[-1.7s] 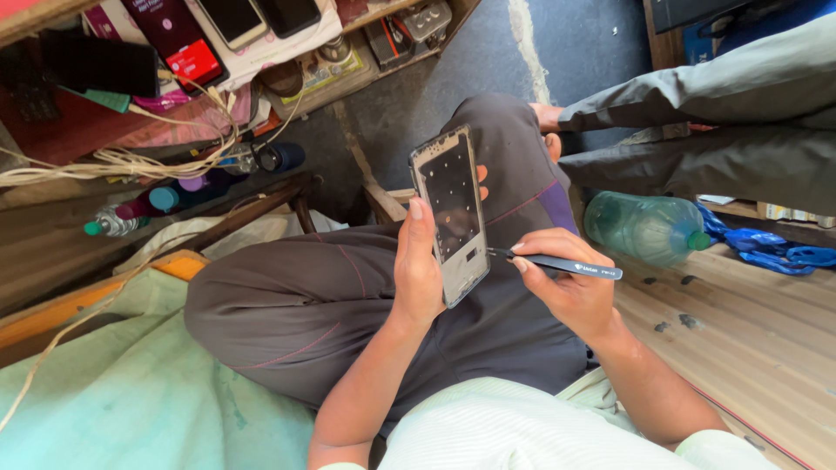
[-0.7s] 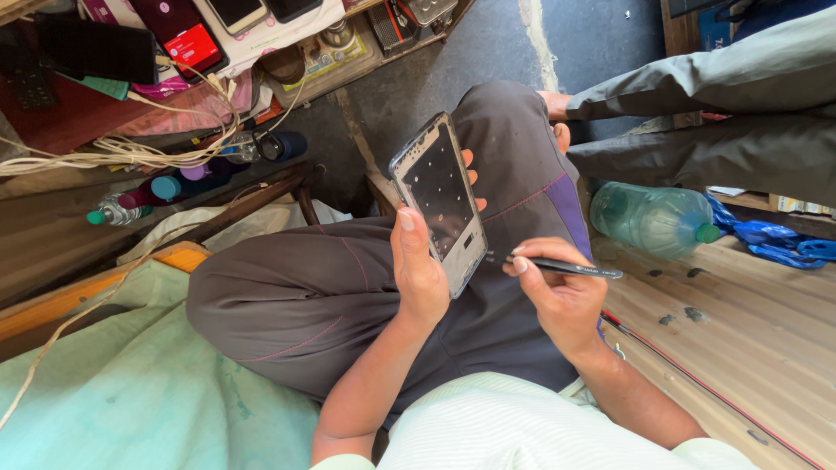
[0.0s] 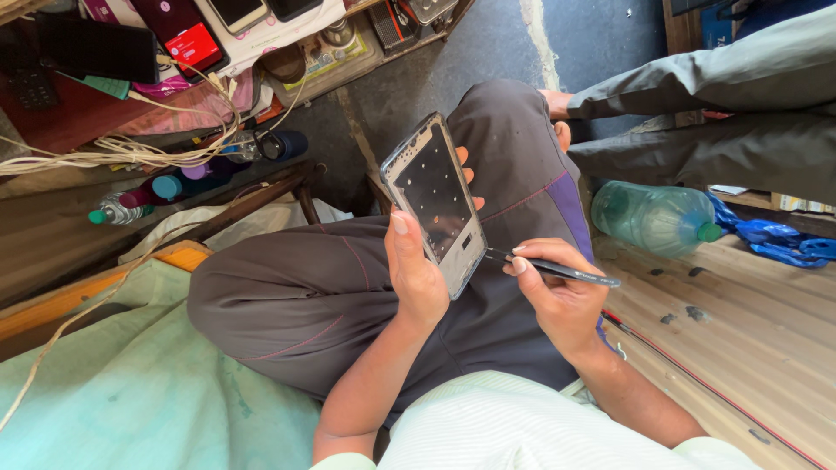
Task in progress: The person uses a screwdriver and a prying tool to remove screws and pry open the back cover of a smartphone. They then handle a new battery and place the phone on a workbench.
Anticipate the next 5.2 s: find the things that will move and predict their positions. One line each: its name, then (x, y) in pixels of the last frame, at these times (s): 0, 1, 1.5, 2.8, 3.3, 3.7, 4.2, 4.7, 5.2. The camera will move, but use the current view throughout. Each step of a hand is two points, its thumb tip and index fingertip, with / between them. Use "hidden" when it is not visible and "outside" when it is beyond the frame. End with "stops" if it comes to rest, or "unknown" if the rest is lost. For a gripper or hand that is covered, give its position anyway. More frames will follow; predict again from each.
smartphone frame without screen: (436, 205) (437, 210) (433, 205) (444, 207) (443, 207) (433, 203) (429, 208) (378, 274) (427, 258)
black tweezers (prying tool): (555, 268) (556, 263) (557, 268) (558, 257) (566, 262) (557, 264) (557, 265) (602, 250) (599, 257)
left hand: (394, 215)/(437, 154) (401, 232)/(431, 159) (387, 213)/(432, 156) (396, 207)/(446, 158) (396, 199)/(450, 155) (390, 199)/(443, 154) (380, 225)/(423, 155) (278, 278)/(377, 194) (338, 246)/(430, 183)
right hand: (519, 261)/(521, 250) (518, 254)/(523, 243) (518, 260)/(522, 250) (519, 250)/(523, 237) (526, 252)/(529, 240) (518, 260)/(522, 248) (535, 261)/(536, 254) (568, 248)/(569, 239) (558, 252)/(561, 235)

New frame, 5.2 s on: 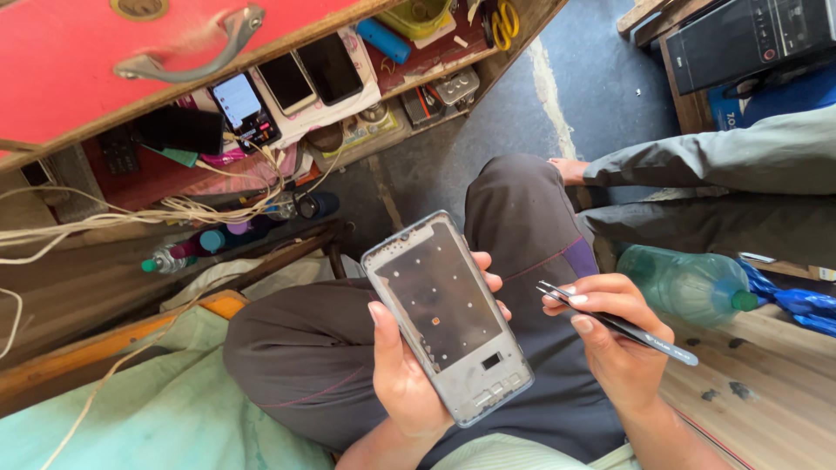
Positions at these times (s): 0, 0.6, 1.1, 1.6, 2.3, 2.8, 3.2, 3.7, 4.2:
smartphone frame without screen: (447, 317) (463, 355) (500, 350) (503, 353) (477, 323) (463, 309) (435, 289) (483, 288) (498, 294)
black tweezers (prying tool): (617, 322) (643, 322) (605, 316) (597, 313) (576, 335) (564, 335) (558, 376) (531, 391) (528, 372)
left hand: (366, 303)/(451, 247) (377, 346)/(475, 280) (447, 354)/(489, 258) (462, 362)/(492, 262) (452, 342)/(469, 259) (428, 323)/(444, 240) (385, 270)/(437, 225) (444, 240)/(508, 240) (463, 238)/(527, 253)
right hand: (576, 316)/(577, 300) (599, 312)/(602, 300) (560, 299)/(573, 277) (548, 291)/(560, 276) (538, 312)/(544, 298) (527, 314)/(531, 302) (525, 368)/(522, 359) (494, 385)/(488, 383) (487, 373)/(479, 364)

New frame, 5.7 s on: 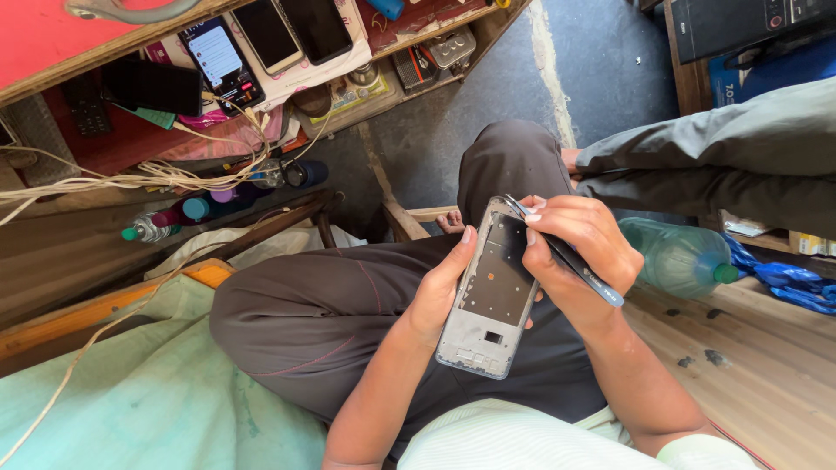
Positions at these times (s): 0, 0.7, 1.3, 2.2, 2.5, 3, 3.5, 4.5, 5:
smartphone frame without screen: (494, 287) (495, 287) (497, 285) (487, 261) (475, 256) (460, 261) (438, 268) (405, 196) (441, 216)
black tweezers (prying tool): (564, 252) (572, 254) (567, 241) (502, 362) (544, 343) (561, 237) (576, 169) outside hidden
left hand: (463, 228)/(527, 240) (462, 229)/(526, 247) (465, 228)/(526, 247) (450, 203)/(510, 192) (433, 201)/(492, 181) (415, 318)/(500, 246) (342, 236)/(408, 147) (348, 174)/(402, 144) (394, 250)/(422, 162)
right hand: (533, 226)/(538, 217) (533, 221)/(538, 214) (529, 221)/(531, 207) (469, 349)/(455, 339) (517, 344)/(509, 322) (577, 230)/(600, 184) (560, 222)/(562, 190) outside outside

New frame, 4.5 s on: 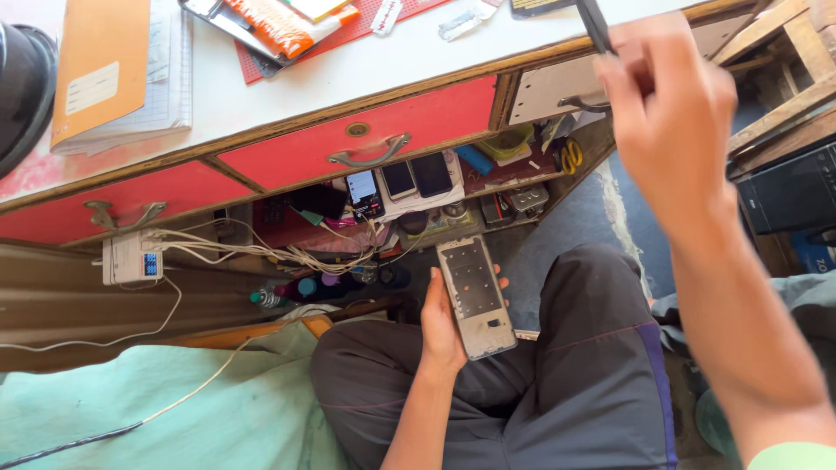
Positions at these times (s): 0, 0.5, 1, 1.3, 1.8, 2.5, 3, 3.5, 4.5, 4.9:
smartphone frame without screen: (475, 296) (502, 310) (529, 317) (520, 322) (522, 321) (524, 321) (528, 315) (534, 321) (532, 316) (527, 313)
left hand: (436, 272)/(480, 258) (462, 327)/(493, 270) (490, 335)/(501, 293) (495, 336)/(507, 298) (498, 337)/(506, 296) (499, 338)/(508, 297) (498, 327)/(508, 295) (501, 328)/(511, 300) stops
right hand: (612, 75)/(625, 68) (532, 172)/(534, 155) (553, 304)/(571, 271) (526, 330)/(515, 310) (520, 337)/(506, 320) (520, 335)/(507, 317) (546, 300)/(563, 263) (532, 307)/(562, 261) (530, 305)/(560, 262) (528, 308)/(535, 293)

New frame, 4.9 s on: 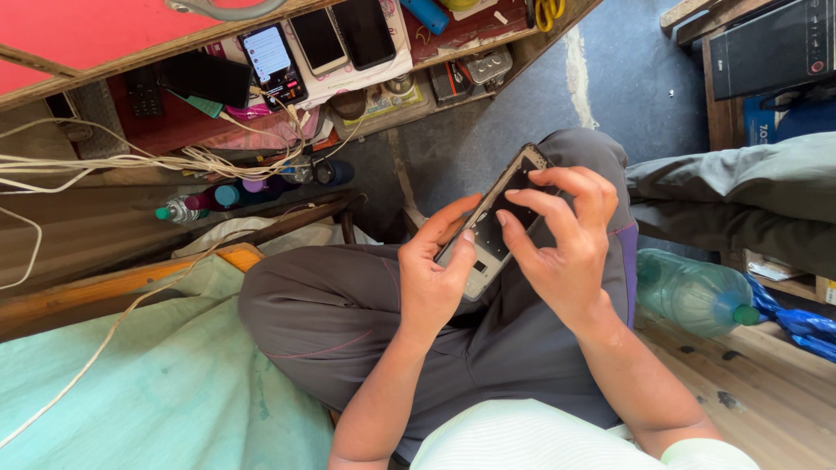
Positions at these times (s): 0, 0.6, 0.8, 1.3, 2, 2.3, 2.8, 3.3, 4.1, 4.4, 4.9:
smartphone frame without screen: (500, 222) (506, 218) (508, 204) (509, 196) (510, 195) (506, 193) (510, 194) (509, 196) (509, 194) (504, 193) (510, 197)
left hand: (472, 234)/(475, 200) (469, 242)/(478, 198) (477, 244)/(479, 191) (484, 239)/(480, 186) (486, 241)/(483, 186) (485, 238)/(481, 185) (486, 240)/(483, 184) (486, 240)/(484, 185) (485, 249)/(486, 185) (471, 241)/(472, 180) (473, 232)/(474, 186)
right hand: (502, 215)/(513, 198) (501, 228)/(501, 217) (492, 229)/(494, 218) (490, 227)/(494, 217) (493, 225)/(499, 216) (494, 234)/(501, 225) (499, 230)/(494, 221) (498, 230)/(492, 222) (490, 227)/(501, 220) (518, 250)/(526, 246) (544, 220)/(553, 206)

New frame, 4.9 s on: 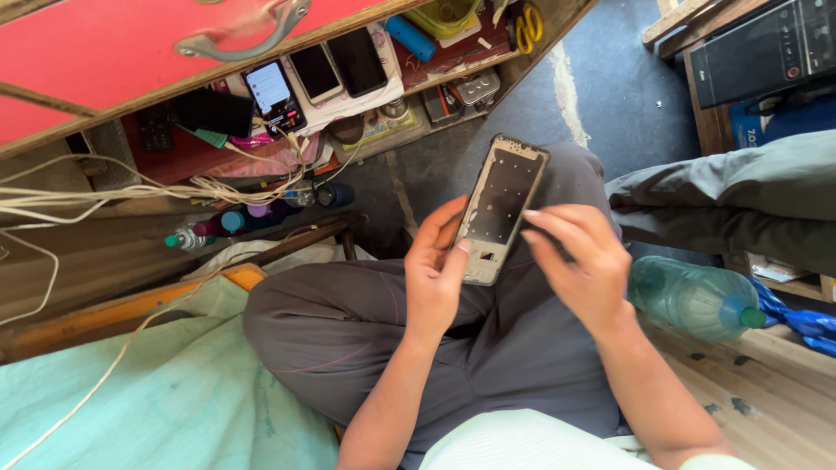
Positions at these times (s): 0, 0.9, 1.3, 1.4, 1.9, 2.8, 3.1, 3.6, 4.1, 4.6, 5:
left hand: (466, 243)/(465, 200) (482, 262)/(477, 206) (475, 258)/(467, 200) (473, 258)/(465, 200) (477, 261)/(469, 201) (474, 257)/(468, 199) stops
right hand: (532, 229)/(539, 215) (487, 227)/(503, 220) (533, 208)/(549, 210) (529, 210)/(549, 201) (497, 215)/(493, 201) (503, 211)/(497, 189) (497, 231)/(482, 208) (504, 177)/(513, 136) (511, 178)/(512, 150) (523, 168)/(515, 152) (520, 164)/(514, 152)

